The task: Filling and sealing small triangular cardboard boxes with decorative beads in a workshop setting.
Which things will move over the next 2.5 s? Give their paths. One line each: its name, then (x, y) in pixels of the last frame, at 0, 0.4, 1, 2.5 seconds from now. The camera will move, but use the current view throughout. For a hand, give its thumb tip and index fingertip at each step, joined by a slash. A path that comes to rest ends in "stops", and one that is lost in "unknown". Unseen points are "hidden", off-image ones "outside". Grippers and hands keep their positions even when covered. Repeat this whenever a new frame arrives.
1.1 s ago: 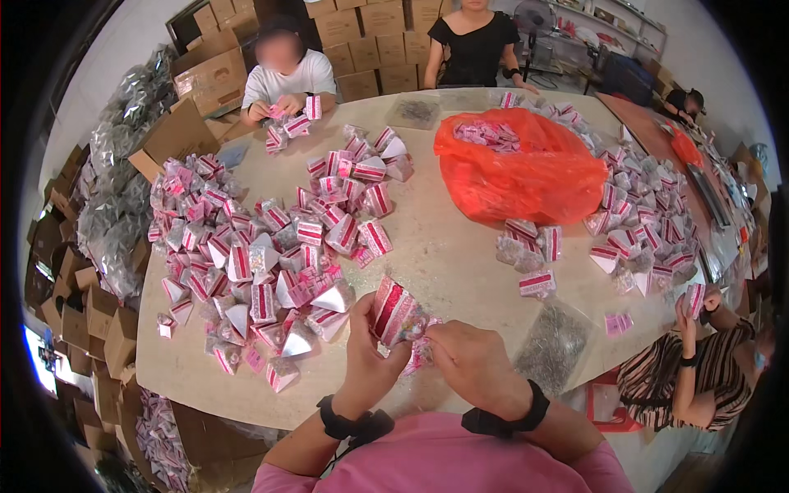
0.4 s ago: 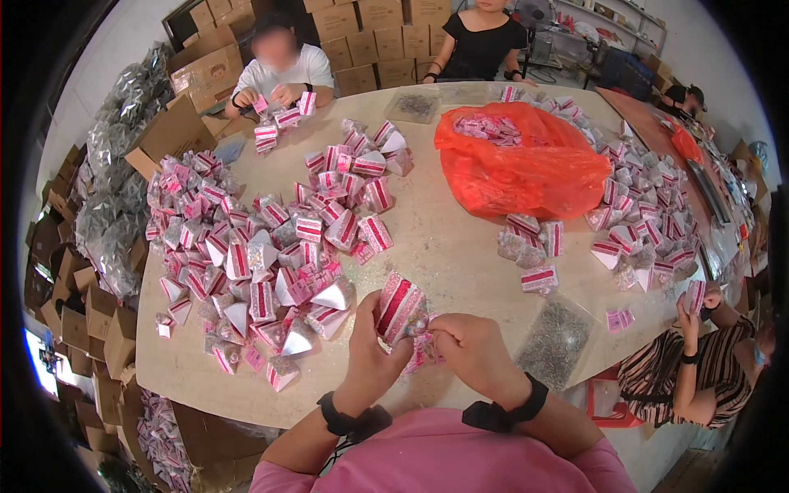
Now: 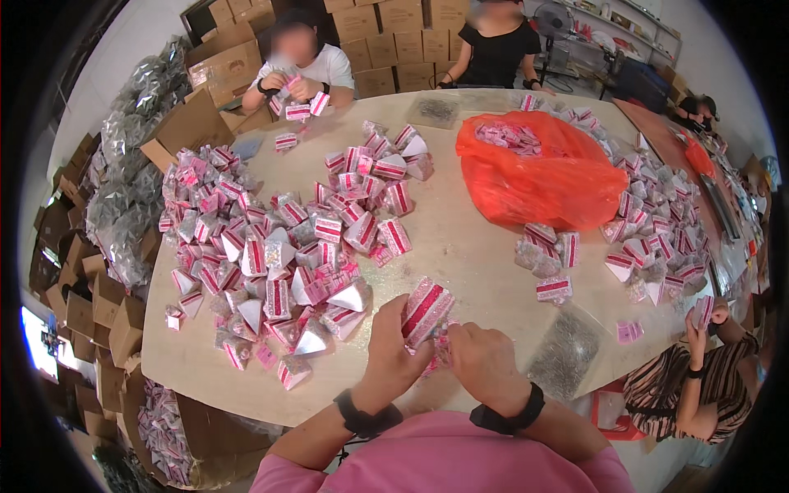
left hand: (424, 338)/(407, 297) (427, 341)/(408, 301) (429, 343)/(410, 306) (431, 348)/(413, 313)

